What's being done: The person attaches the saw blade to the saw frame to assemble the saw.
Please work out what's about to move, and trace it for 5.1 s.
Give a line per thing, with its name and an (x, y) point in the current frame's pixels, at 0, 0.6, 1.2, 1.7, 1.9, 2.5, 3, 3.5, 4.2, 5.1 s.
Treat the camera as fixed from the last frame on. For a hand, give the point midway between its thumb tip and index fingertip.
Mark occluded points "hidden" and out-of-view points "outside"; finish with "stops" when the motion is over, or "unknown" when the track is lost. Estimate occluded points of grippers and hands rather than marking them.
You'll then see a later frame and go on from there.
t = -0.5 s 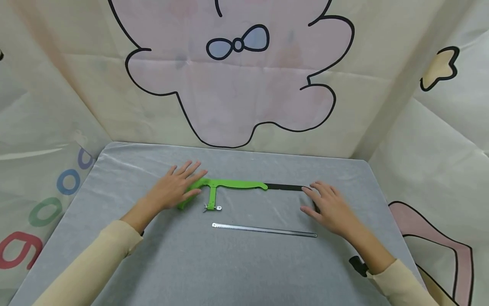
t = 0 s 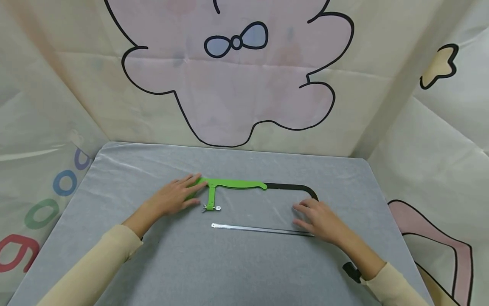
silver saw blade: (264, 230) (264, 230) (264, 227) (264, 227) (264, 227) (265, 227) (264, 228) (266, 225) (267, 223) (267, 219)
left hand: (205, 193) (212, 195) (216, 195) stops
right hand: (298, 217) (298, 228) (299, 230) (298, 232) (298, 233) (298, 232) (299, 232) (299, 228) (299, 226) (300, 220)

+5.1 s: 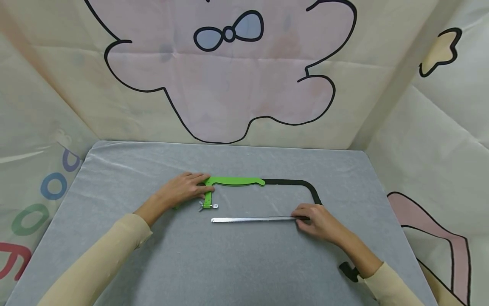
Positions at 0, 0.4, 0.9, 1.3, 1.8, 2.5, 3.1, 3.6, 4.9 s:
silver saw blade: (264, 218) (265, 212) (265, 208) stops
right hand: (298, 220) (299, 215) (298, 211) stops

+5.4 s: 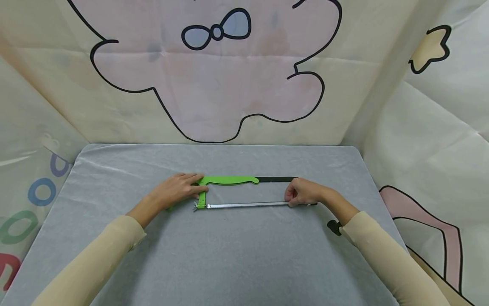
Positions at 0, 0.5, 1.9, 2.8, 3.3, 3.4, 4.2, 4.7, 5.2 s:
right hand: (294, 206) (293, 207) (294, 206) (303, 186) (286, 189) (279, 190) (225, 211) (212, 210) (202, 206)

